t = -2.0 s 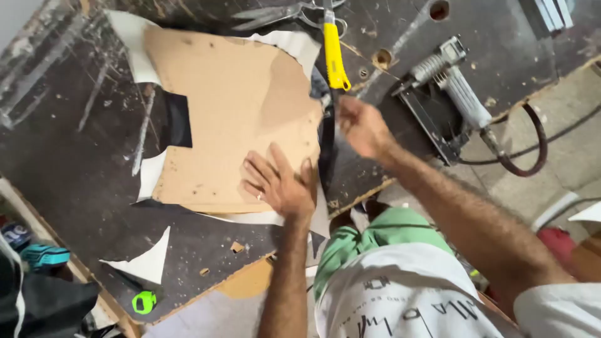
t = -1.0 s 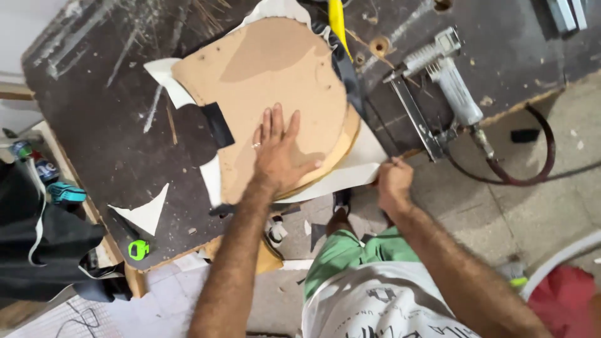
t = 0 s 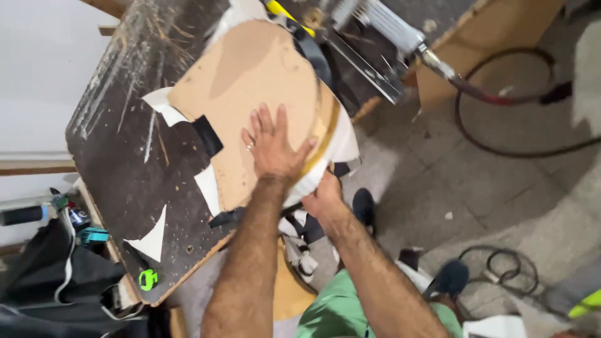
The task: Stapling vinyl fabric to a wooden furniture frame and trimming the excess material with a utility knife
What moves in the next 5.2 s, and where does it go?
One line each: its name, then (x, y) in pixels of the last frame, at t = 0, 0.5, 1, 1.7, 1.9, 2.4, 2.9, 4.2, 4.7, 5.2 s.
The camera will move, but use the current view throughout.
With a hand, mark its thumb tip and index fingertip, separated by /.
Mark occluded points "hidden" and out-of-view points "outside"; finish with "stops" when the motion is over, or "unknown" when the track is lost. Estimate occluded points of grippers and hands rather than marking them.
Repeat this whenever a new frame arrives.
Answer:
wooden seat panel with black vinyl cover: (255, 111) (254, 110) (256, 113) (238, 104) (234, 98) (232, 92) (236, 88) (222, 98) (223, 103) (240, 109)
pneumatic staple gun: (385, 33) (385, 33) (385, 33) (385, 33) (381, 32) (365, 182) (321, 185) (376, 187) outside outside
left hand: (317, 141)/(283, 106) (316, 146)/(288, 112) (279, 178)/(288, 133) (295, 146)/(297, 124) (295, 144)/(295, 122) (298, 150)/(294, 122) (295, 151)/(292, 119) (271, 159)/(274, 119) (276, 126)/(255, 105) (284, 67)/(247, 64)
right hand: (315, 156)/(305, 154) (330, 163)/(316, 162) (337, 148)/(340, 167) (395, 41)/(405, 15) (384, 51)/(404, 21) (355, 187)/(363, 190) (311, 183)/(316, 187) (374, 176)/(377, 182) outside (363, 114)/(385, 120)

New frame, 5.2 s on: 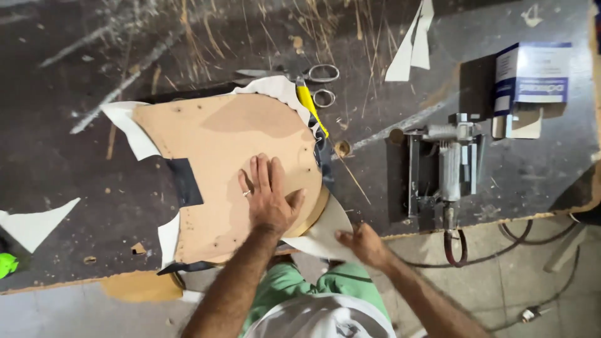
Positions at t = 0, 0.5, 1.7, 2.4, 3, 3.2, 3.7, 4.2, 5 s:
wooden seat panel with black vinyl cover: (239, 174) (240, 165) (241, 167) (233, 163) (232, 166) (233, 171) (240, 170) (230, 161) (227, 154)
pneumatic staple gun: (445, 164) (445, 164) (349, 255) (328, 260) (354, 259) (400, 217) (411, 209) (411, 209) (374, 224)
left hand: (306, 187)/(276, 159) (296, 191)/(279, 160) (307, 211)/(296, 175) (305, 207)/(297, 176) (303, 208)/(299, 178) (305, 208)/(300, 178) (322, 218)/(308, 175) (321, 190)/(306, 167) (312, 184)/(306, 172)
right hand: (334, 238)/(344, 248) (313, 192)/(312, 204) (341, 256)/(344, 258) (318, 259)/(323, 258) (354, 255)/(354, 256) (409, 216)/(430, 216) (315, 201)/(325, 194) (325, 187)/(336, 177) (375, 222)/(373, 225)

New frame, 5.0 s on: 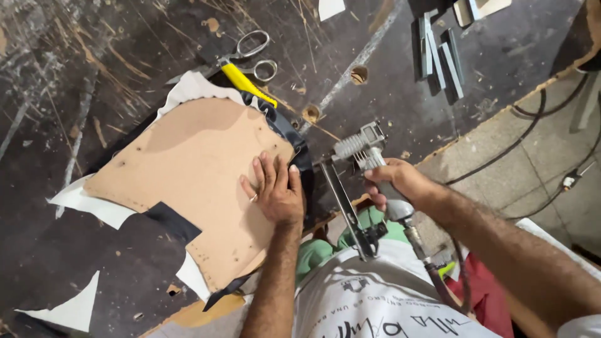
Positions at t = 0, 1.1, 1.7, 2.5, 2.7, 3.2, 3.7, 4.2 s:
wooden seat panel with black vinyl cover: (195, 178) (196, 181) (209, 189) (199, 188) (201, 190) (207, 186) (201, 187) (196, 196)
pneumatic staple gun: (368, 178) (375, 160) (391, 105) (391, 105) (391, 105) (396, 109) (356, 213) (338, 232)
left hand: (292, 167)/(280, 158) (292, 167)/(281, 155) (289, 173)/(280, 161) (306, 203)/(264, 184) (298, 207)/(267, 186) (293, 200)/(271, 181) (291, 201)/(273, 182) (288, 204)/(270, 185)
right hand: (368, 176)/(368, 180) (371, 154)/(371, 159) (294, 164)/(281, 164) (304, 211)/(309, 204) (294, 213)/(298, 210) (402, 108)/(403, 81) (358, 209)/(359, 216) (340, 225)/(342, 225)

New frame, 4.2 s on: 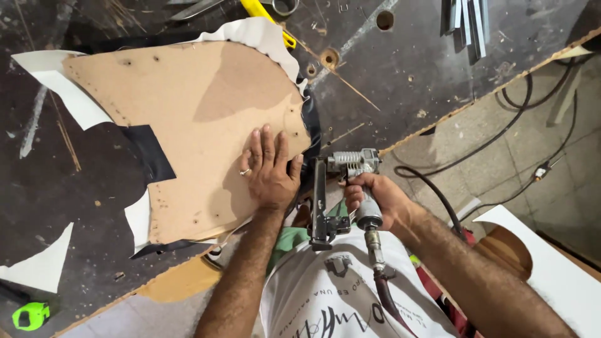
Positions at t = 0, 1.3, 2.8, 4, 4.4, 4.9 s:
wooden seat panel with black vinyl cover: (202, 136) (202, 128) (207, 130) (216, 135) stops
pneumatic staple gun: (349, 190) (346, 201) (349, 207) (418, 72) stops
left hand: (302, 154)/(284, 133) (300, 155)/(284, 135) (300, 156)/(285, 136) (310, 159)/(291, 135) (323, 169)/(289, 128) (326, 143)/(292, 122)
right hand: (351, 183)/(353, 183) (347, 194)/(343, 193) (346, 197)/(347, 199) (325, 152)/(309, 146) (323, 148)/(320, 149) (311, 126)/(314, 123)

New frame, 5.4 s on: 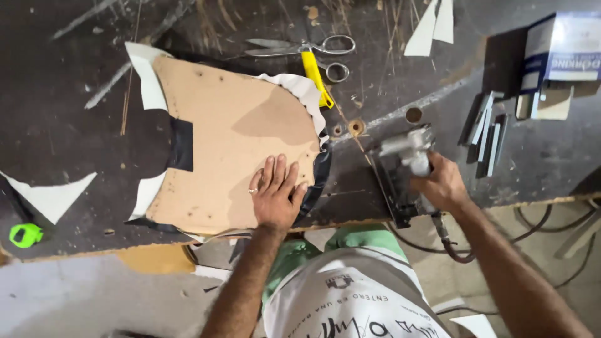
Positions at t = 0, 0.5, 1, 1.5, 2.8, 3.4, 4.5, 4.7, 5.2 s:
wooden seat panel with black vinyl cover: (237, 146) (230, 146) (228, 146) (227, 146) (238, 160) (237, 148) (229, 154) (229, 156) (234, 162)
pneumatic staple gun: (411, 171) (358, 224) (344, 222) (338, 233) (410, 206) (362, 186) (350, 216) (346, 219) (418, 172)
left hand: (307, 184)/(298, 165) (306, 185)/(296, 165) (304, 184)/(295, 164) (306, 184)/(296, 165) (304, 185)/(298, 167) (301, 183)/(298, 164) (301, 185)/(296, 165) (301, 184)/(296, 165) (261, 183)/(260, 166)
right hand: (403, 180)/(418, 168) (366, 215)/(361, 220) (350, 213)/(343, 214) (345, 227)/(336, 224) (413, 190)/(404, 195) (365, 172)/(358, 176) (356, 205)/(347, 207) (353, 210)/(342, 209) (429, 158)/(440, 156)

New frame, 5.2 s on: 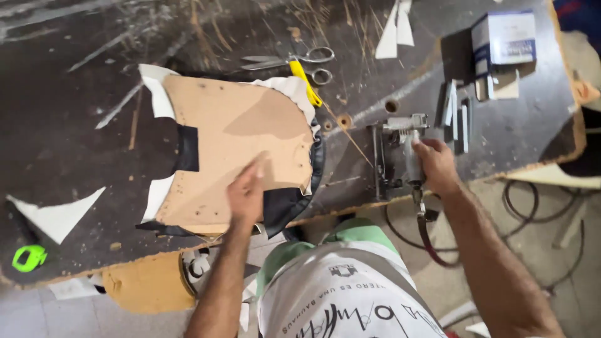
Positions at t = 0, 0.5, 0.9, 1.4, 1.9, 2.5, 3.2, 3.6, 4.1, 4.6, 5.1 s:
wooden seat panel with black vinyl cover: (239, 153) (240, 146) (235, 142) (233, 132) (230, 128) (236, 124) (228, 121) (234, 121) (238, 122) (230, 122) (227, 132)
pneumatic staple gun: (404, 152) (409, 139) (409, 139) (409, 139) (409, 139) (362, 182) (342, 192) (334, 185) (336, 195) (387, 142) (387, 142)
left hand: (266, 171)/(263, 154) (212, 211)/(186, 210) (259, 198)/(226, 195) (294, 158)/(299, 130) (309, 169)/(301, 146) (301, 160)/(296, 142) (300, 157)/(295, 141) (301, 160)/(298, 140) (302, 160)/(300, 142) (296, 156)/(294, 137) (285, 158)/(295, 145)
right hand: (411, 138)/(421, 138) (306, 164)/(317, 172) (295, 190)/(309, 164) (302, 181)/(321, 192) (345, 169)/(349, 159) (362, 179)/(358, 180) (344, 187)/(343, 187) (335, 183)/(332, 184) (337, 191)/(332, 190) (321, 186)/(327, 179) (290, 178)/(300, 189)

